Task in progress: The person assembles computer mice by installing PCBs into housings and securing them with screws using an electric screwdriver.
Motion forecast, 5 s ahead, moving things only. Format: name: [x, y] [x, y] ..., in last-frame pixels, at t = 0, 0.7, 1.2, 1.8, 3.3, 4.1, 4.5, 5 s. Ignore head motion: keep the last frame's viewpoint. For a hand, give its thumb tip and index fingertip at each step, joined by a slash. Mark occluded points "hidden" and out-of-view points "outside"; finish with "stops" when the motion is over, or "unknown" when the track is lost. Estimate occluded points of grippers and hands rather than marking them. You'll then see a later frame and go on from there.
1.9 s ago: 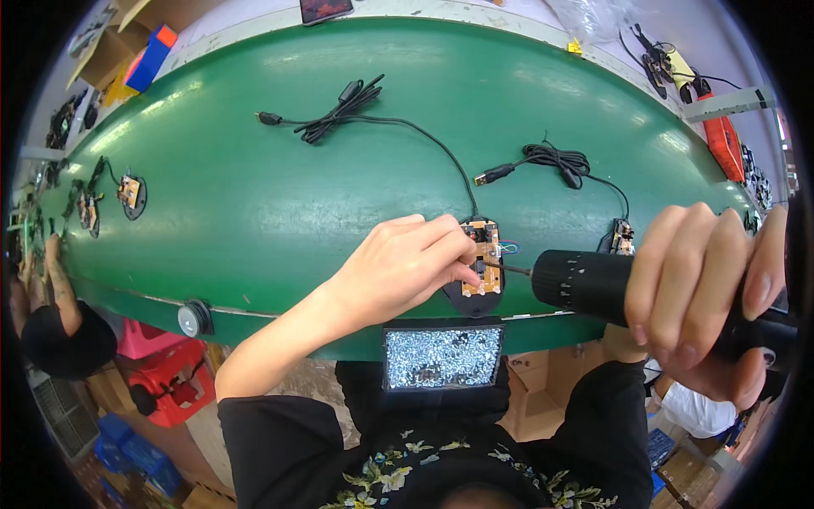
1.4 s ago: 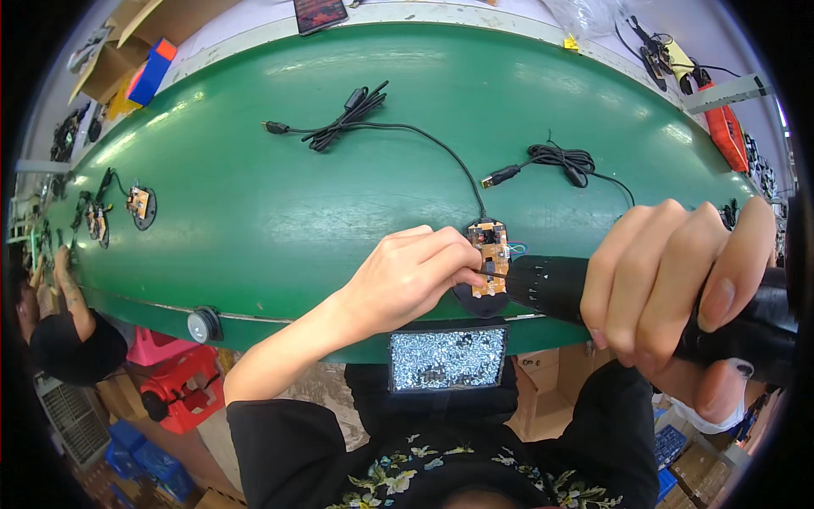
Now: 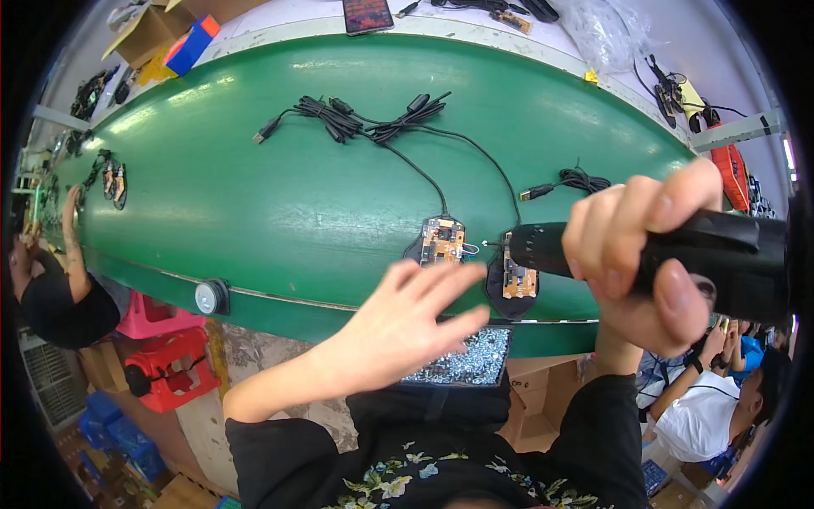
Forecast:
black electric screwdriver: [649, 258] [605, 204] [666, 259] [656, 268] [623, 245] [620, 226] [637, 262] [641, 272]
wired mouse base with circuit board: [439, 248] [439, 248] [457, 262] [458, 266] [477, 268] [490, 273] [497, 273] [501, 272]
left hand: [456, 349]/[481, 312] [462, 332]/[464, 320] [475, 239]/[482, 230] [473, 251]/[484, 239] [461, 233]/[479, 217] [473, 259]/[482, 246] [487, 264]/[501, 247] [485, 264]/[491, 252]
right hand: [681, 278]/[673, 198] [559, 212]/[564, 163] [748, 319]/[747, 227] [717, 370]/[733, 242] [653, 289]/[650, 201] [638, 247]/[637, 184] [669, 350]/[692, 228] [653, 371]/[692, 246]

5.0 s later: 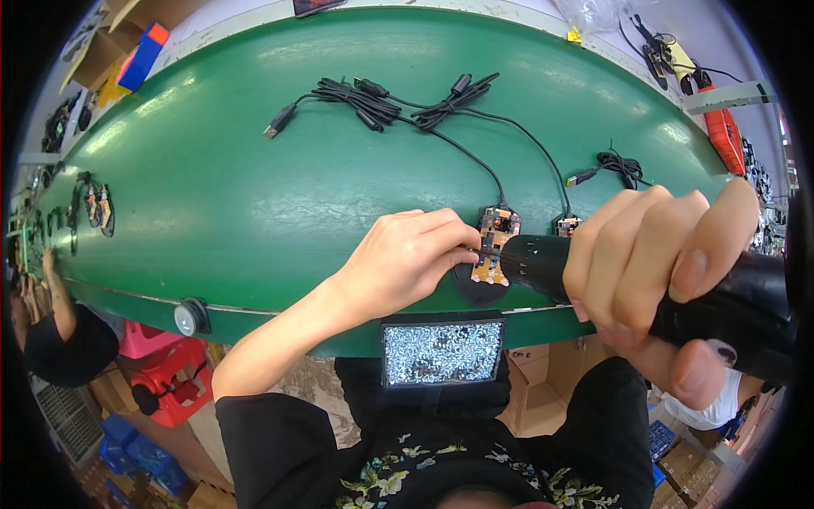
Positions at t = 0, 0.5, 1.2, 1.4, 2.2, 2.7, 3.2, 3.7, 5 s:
black electric screwdriver: [642, 290] [654, 262] [648, 226] [660, 227] [711, 322] [697, 298] [710, 276] [747, 298] [636, 234]
wired mouse base with circuit board: [488, 255] [509, 256] stops
wired mouse base with circuit board: [107, 210] [107, 210] [107, 210] [107, 210] [107, 210] [107, 210] [107, 210] [140, 207] [442, 262]
left hand: [467, 254]/[471, 241] [459, 244]/[475, 217] [455, 239]/[467, 224] [454, 250]/[453, 238] [472, 259]/[464, 243] [472, 265]/[457, 250] [367, 171]/[361, 117] [142, 184]/[135, 176] [434, 362]/[444, 350]
right hand: [649, 409]/[709, 262] [696, 326]/[704, 205] [636, 244]/[636, 178] [649, 258]/[649, 178] [682, 393]/[710, 258] [656, 360]/[651, 244] [703, 321]/[685, 224] [733, 356]/[728, 248] [576, 244]/[593, 184]

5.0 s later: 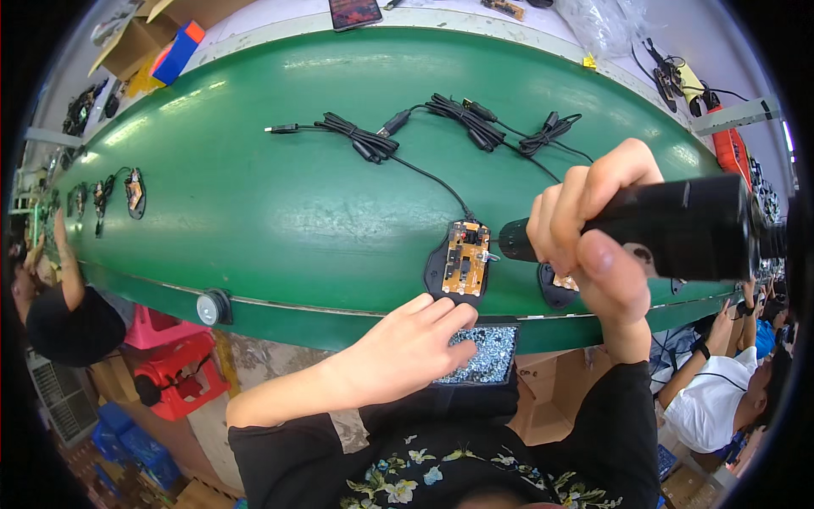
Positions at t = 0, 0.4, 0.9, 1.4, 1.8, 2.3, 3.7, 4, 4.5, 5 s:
black electric screwdriver: [636, 232] [661, 215] [656, 263] [643, 262] [641, 264] [647, 274] [643, 246] [633, 235] [713, 269] [704, 287]
wired mouse base with circuit board: [462, 262] [462, 262] [477, 267] [483, 265] [487, 266] [494, 266] [529, 269] stops
left hand: [450, 364]/[461, 352] [473, 258]/[482, 250] [484, 262]/[489, 250] [487, 264]/[493, 252] [481, 264]/[491, 254] [488, 269]/[501, 258] [480, 249]/[491, 239] [481, 254]/[489, 244] [496, 277]/[487, 264] [479, 270]/[481, 261]
right hand: [587, 237]/[601, 193] [608, 234]/[615, 176] [709, 342]/[729, 243] [708, 340]/[719, 236] [702, 333]/[710, 221] [703, 350]/[713, 233] [659, 281]/[661, 206] [620, 280]/[632, 210] [658, 314]/[676, 241] [637, 322]/[671, 257]

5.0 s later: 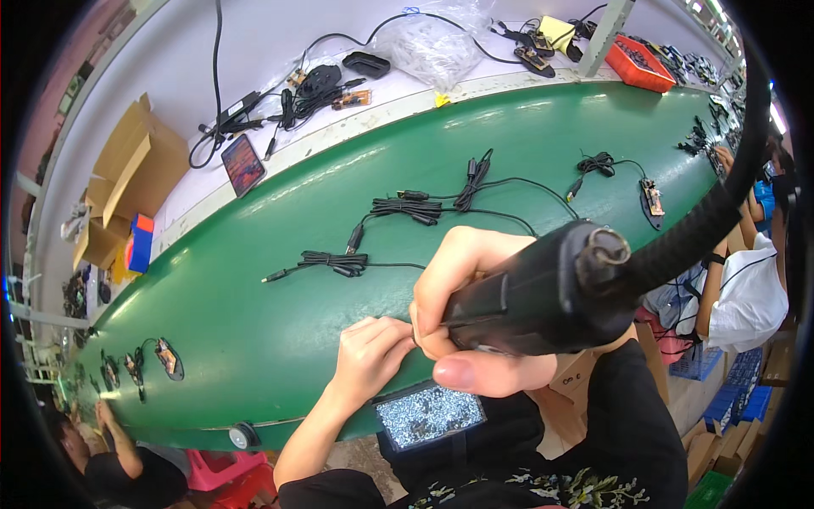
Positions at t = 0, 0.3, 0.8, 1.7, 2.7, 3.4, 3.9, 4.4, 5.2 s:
black electric screwdriver: [534, 299] [516, 309] [506, 317] [372, 309] [417, 303] [405, 318] [391, 318] [385, 300] [450, 250]
wired mouse base with circuit board: [169, 359] [169, 359] [169, 359] [169, 359] [374, 342] [384, 334] [383, 330] [407, 327] [426, 312]
left hand: [417, 341]/[412, 335] [442, 341]/[431, 333] [194, 313]/[172, 298] [432, 415]/[438, 395] [401, 332]/[385, 324] [406, 331]/[393, 321] [407, 344]/[378, 285] [414, 347]/[391, 282] [423, 411]/[437, 391]
right hand: [448, 370]/[442, 311] [466, 373]/[474, 298] [530, 349]/[519, 258] [369, 311]/[350, 253] [440, 317]/[423, 243] [422, 348]/[423, 256] [391, 345]/[399, 255] [363, 317]/[374, 255] [384, 303]/[400, 242]

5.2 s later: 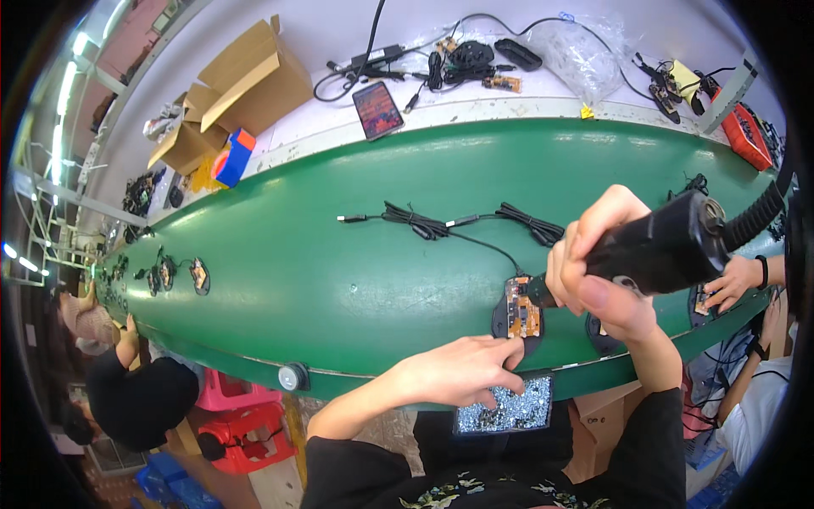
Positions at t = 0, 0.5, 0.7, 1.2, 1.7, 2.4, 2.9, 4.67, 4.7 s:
black electric screwdriver: [636, 257] [656, 265] [681, 274] [622, 278] [576, 272] [547, 309] [570, 283] [629, 248] [630, 245]
wired mouse base with circuit board: [200, 276] [200, 276] [200, 276] [200, 276] hidden hidden hidden [515, 320] [516, 319]
left hand: [495, 405]/[516, 389] [506, 405]/[504, 391] [516, 380]/[510, 367] [509, 338]/[511, 329] [492, 323]/[492, 314] [488, 331]/[488, 312] [307, 231]/[303, 217] [503, 288]/[495, 282] [503, 287]/[496, 281]
right hand: [572, 287]/[587, 236] [601, 292]/[608, 251] [629, 306]/[634, 261] [563, 328]/[564, 292] [536, 342]/[538, 290] [514, 373]/[518, 314] [541, 359]/[543, 295] [564, 267]/[580, 228] [563, 265]/[579, 226]

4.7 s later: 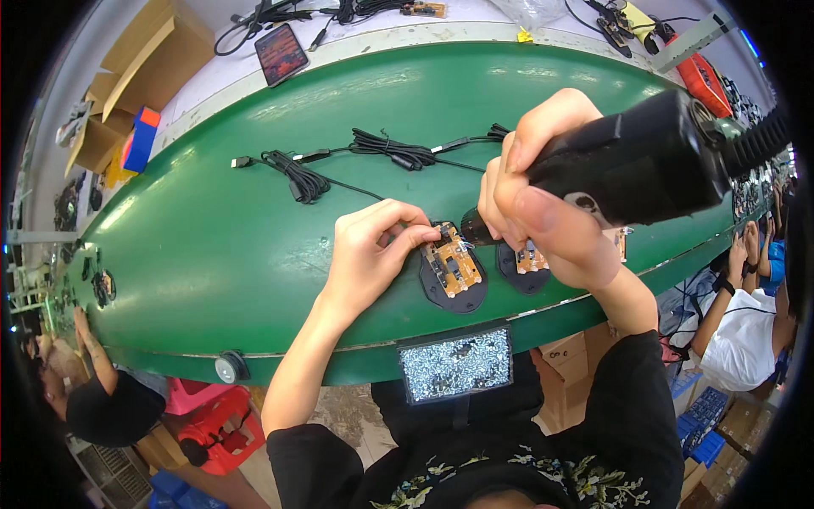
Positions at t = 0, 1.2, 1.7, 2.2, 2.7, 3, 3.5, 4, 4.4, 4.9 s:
black electric screwdriver: [604, 169] [636, 171] [637, 193] [597, 136] [533, 158] [493, 179] [717, 174] [649, 205] [636, 185] [657, 201]
wired mouse base with circuit board: [453, 267] [460, 265] [474, 260] hidden hidden hidden [509, 255] stops
left hand: [434, 230]/[425, 224] [433, 233]/[434, 223] [471, 265]/[475, 245] [425, 256]/[426, 255] [416, 258]/[424, 253] [421, 265]/[431, 260] [414, 231]/[415, 224] [442, 249]/[446, 233] [459, 268]/[446, 254] [460, 262]/[452, 253]
right hand: [509, 199]/[527, 145] [641, 177]/[610, 105] [685, 218]/[622, 129] [553, 213]/[552, 160] [493, 273]/[493, 187] [464, 290]/[442, 191] [615, 248]/[614, 204] [677, 208]/[653, 153] [628, 184]/[613, 139] [675, 201]/[654, 146]

